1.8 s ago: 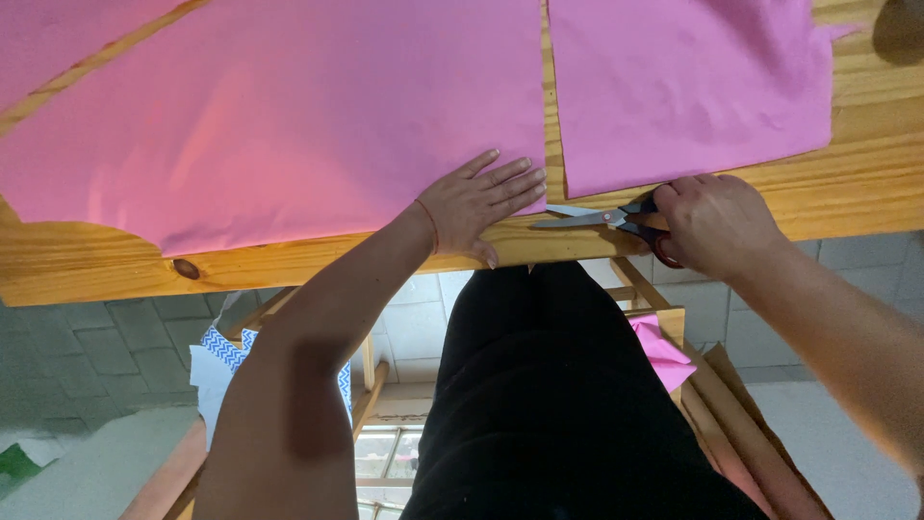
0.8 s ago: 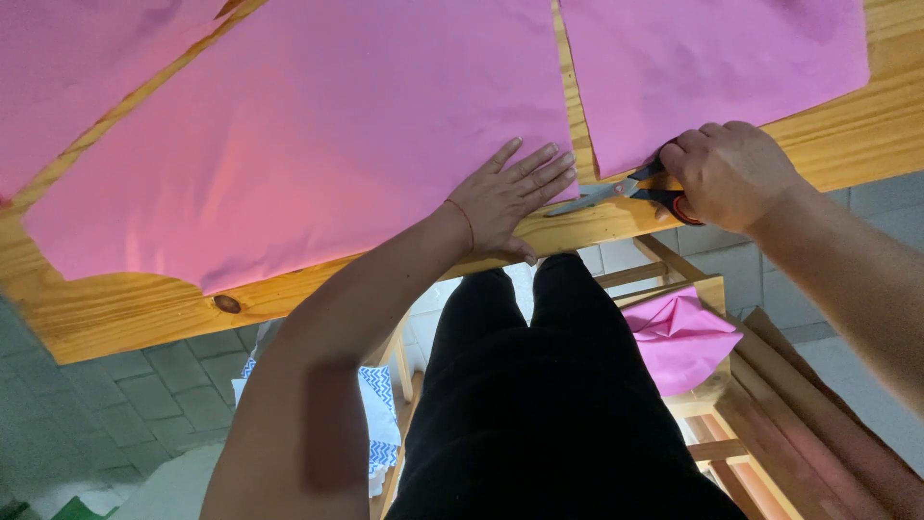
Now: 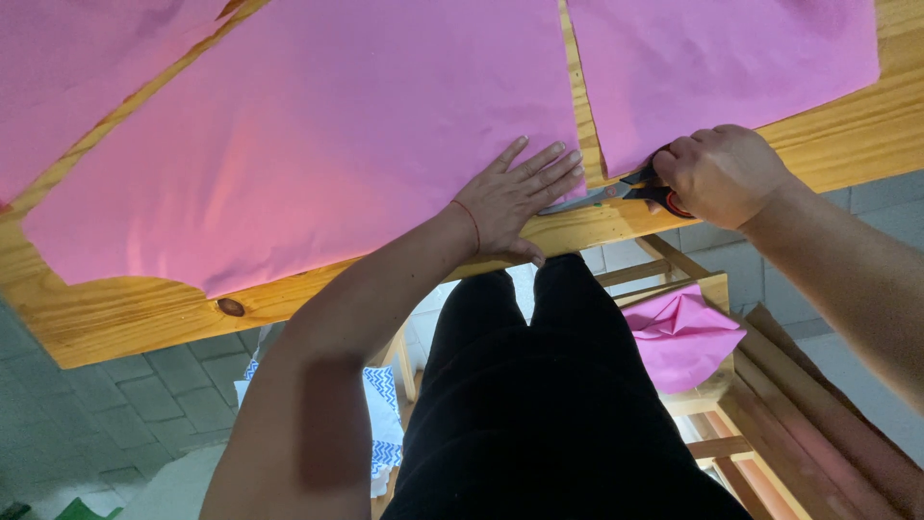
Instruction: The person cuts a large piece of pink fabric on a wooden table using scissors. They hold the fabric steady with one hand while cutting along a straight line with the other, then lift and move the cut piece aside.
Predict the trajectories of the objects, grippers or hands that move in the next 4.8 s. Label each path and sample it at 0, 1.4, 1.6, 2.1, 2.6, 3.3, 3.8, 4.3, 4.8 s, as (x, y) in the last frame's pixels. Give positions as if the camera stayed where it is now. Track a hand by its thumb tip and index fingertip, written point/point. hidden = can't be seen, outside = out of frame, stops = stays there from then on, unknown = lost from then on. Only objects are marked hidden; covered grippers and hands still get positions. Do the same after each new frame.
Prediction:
black and red handled scissors: (619, 189) (603, 194) (596, 193) (603, 193) (593, 195) (596, 196) (584, 199) stops
left hand: (547, 268)/(583, 177) (487, 282)/(529, 194) stops
right hand: (648, 202)/(674, 171) (632, 205)/(657, 172) (620, 212)/(646, 168) (635, 211)/(655, 168) (622, 210)/(645, 172) (621, 208)/(650, 175) (617, 216)/(634, 176) (605, 213)/(625, 178) (614, 201)/(634, 182)

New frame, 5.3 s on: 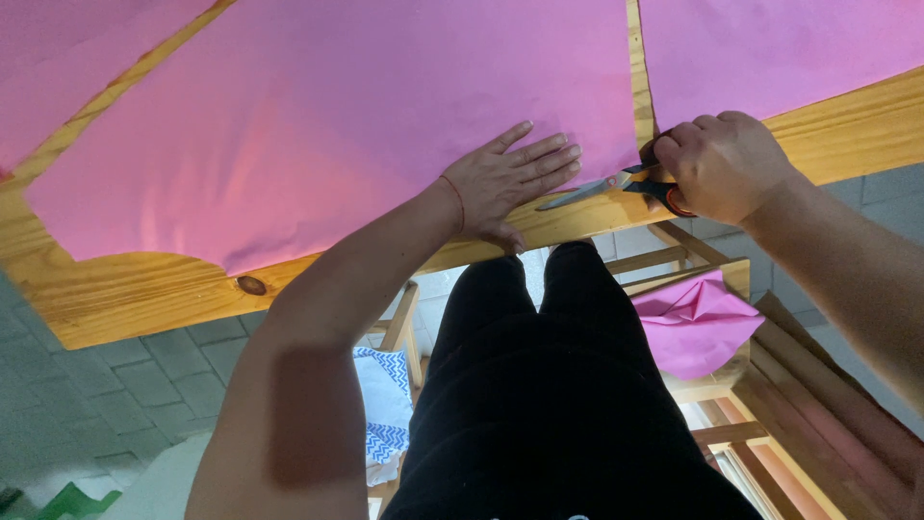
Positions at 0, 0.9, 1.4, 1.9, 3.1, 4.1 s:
black and red handled scissors: (618, 181) (606, 183) (608, 183) (592, 185) (582, 189) (576, 194)
left hand: (527, 260)/(577, 169) (525, 254)/(576, 168) (524, 258)/(574, 167) (463, 265)/(510, 180) stops
right hand: (655, 193)/(675, 160) (632, 201)/(667, 165) (634, 202)/(667, 165) (638, 200)/(645, 163) (625, 205)/(633, 173) (624, 191)/(631, 182)

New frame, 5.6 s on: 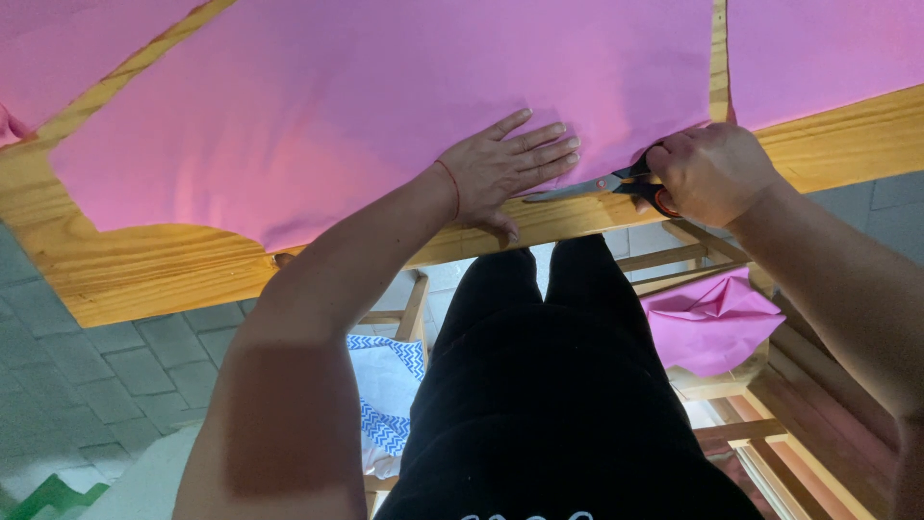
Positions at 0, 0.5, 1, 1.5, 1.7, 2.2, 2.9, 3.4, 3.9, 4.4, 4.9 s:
black and red handled scissors: (609, 183) (586, 183) (585, 185) (588, 186) (591, 186) (592, 184) (576, 185) (577, 187) (567, 188) (567, 189) (552, 192)
left hand: (520, 251)/(575, 160) (511, 255)/(576, 161) (512, 254)/(575, 162) (505, 267)/(574, 164) (464, 265)/(520, 178) (446, 261)/(501, 182) stops
right hand: (637, 193)/(667, 170) (630, 200)/(636, 164) (631, 204)/(641, 170) (636, 192)/(640, 168) (616, 207)/(640, 172) (621, 198)/(644, 173) (614, 197)/(627, 165) (612, 192)/(630, 173) (611, 198)/(615, 168) (619, 190)/(624, 176) (603, 203)/(606, 177)

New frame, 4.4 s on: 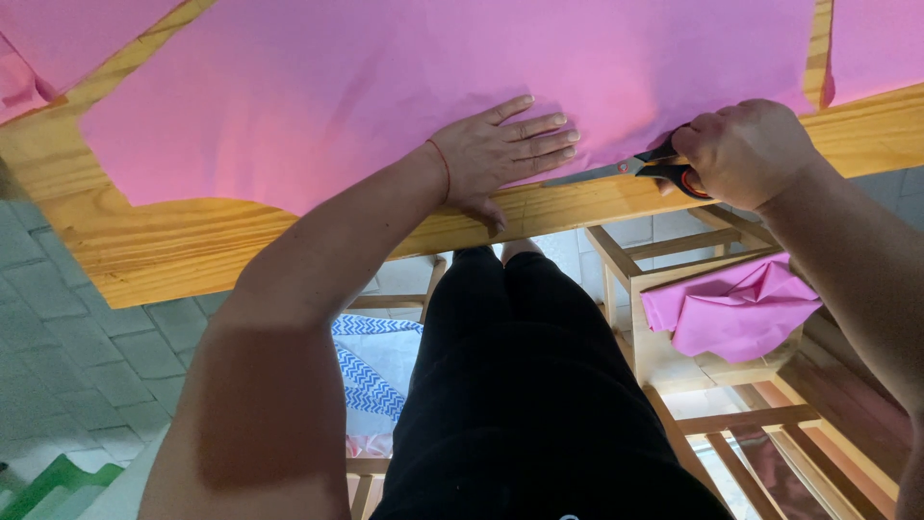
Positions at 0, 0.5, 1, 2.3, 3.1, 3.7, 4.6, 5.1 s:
black and red handled scissors: (631, 166) (616, 169) (610, 170) (575, 179) (567, 180) (560, 182) (556, 181) (549, 181)
left hand: (506, 240)/(574, 154) (505, 242)/(574, 154) (505, 241)/(575, 153) (505, 242)/(575, 153) (506, 246)/(574, 152) (503, 247)/(572, 151) (431, 255)/(487, 172) (429, 257)/(486, 172)
right hand: (690, 167)/(697, 153) (673, 182)/(679, 153) (663, 175)/(670, 157) (597, 200)/(631, 161) (585, 201)/(627, 168) (604, 182)/(617, 169) (596, 194)/(611, 166) (601, 190)/(603, 163)

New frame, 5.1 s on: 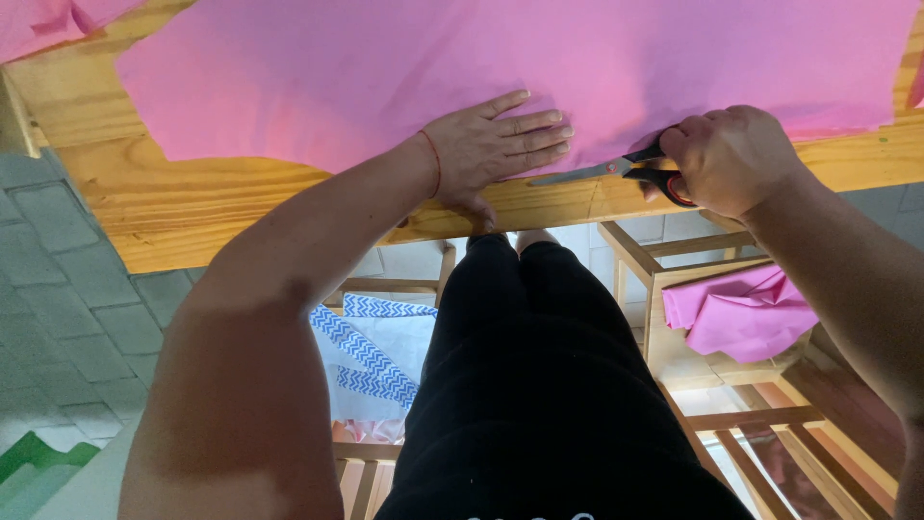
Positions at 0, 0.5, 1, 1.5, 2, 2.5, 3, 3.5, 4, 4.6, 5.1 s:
black and red handled scissors: (618, 166) (606, 170) (595, 169) (584, 171) (572, 172) (570, 176) (570, 176) (573, 178) (559, 172) (560, 176) (546, 178)
left hand: (492, 236)/(567, 150) (494, 236)/(567, 149) (492, 234)/(566, 148) (495, 235)/(568, 150) (493, 235)/(567, 150) (494, 234)/(567, 157) (496, 245)/(567, 148) (430, 232)/(500, 149) (425, 227)/(487, 146) stops
right hand: (675, 178)/(680, 151) (655, 182)/(668, 155) (634, 178)/(657, 155) (629, 177)/(641, 155) (602, 182)/(631, 160) (601, 186)/(622, 157) (616, 177)/(628, 171) (628, 190)/(635, 171) (608, 186)/(619, 162) (603, 192)/(619, 165) (590, 197)/(594, 159)

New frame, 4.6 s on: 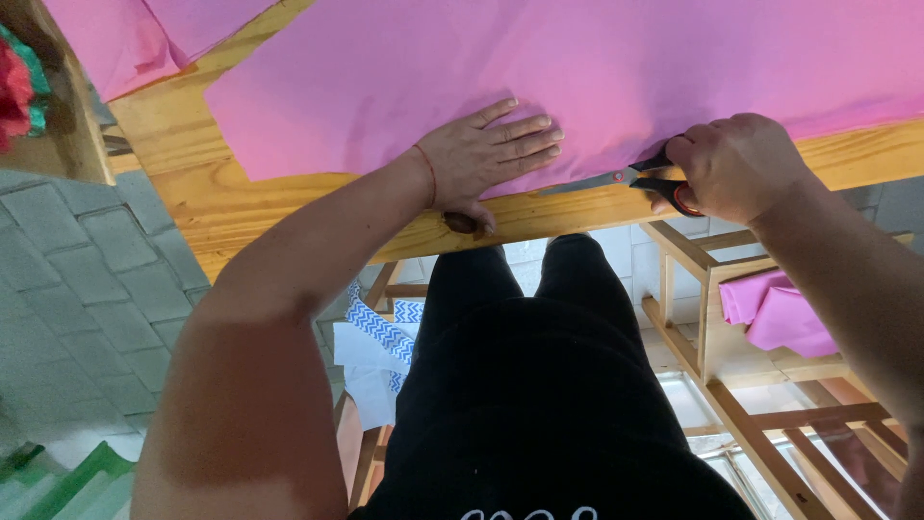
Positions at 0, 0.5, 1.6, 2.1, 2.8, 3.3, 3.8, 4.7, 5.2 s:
black and red handled scissors: (625, 175) (611, 178) (601, 178) (593, 179) (584, 181) (574, 182) (566, 184) (549, 187) (542, 189)
left hand: (494, 233)/(557, 155) (492, 235)/(556, 153) (492, 234)/(558, 154) (494, 235)/(559, 151) (491, 238)/(558, 152) (496, 245)/(560, 149) (494, 248)/(560, 146) stops
right hand: (673, 189)/(690, 161) (659, 194)/(662, 157) (659, 185)/(664, 165) (644, 186)/(651, 165) (637, 184)/(644, 169) (603, 193)/(633, 170) (588, 203)/(625, 173) (577, 204)/(607, 175) (569, 197)/(598, 179)

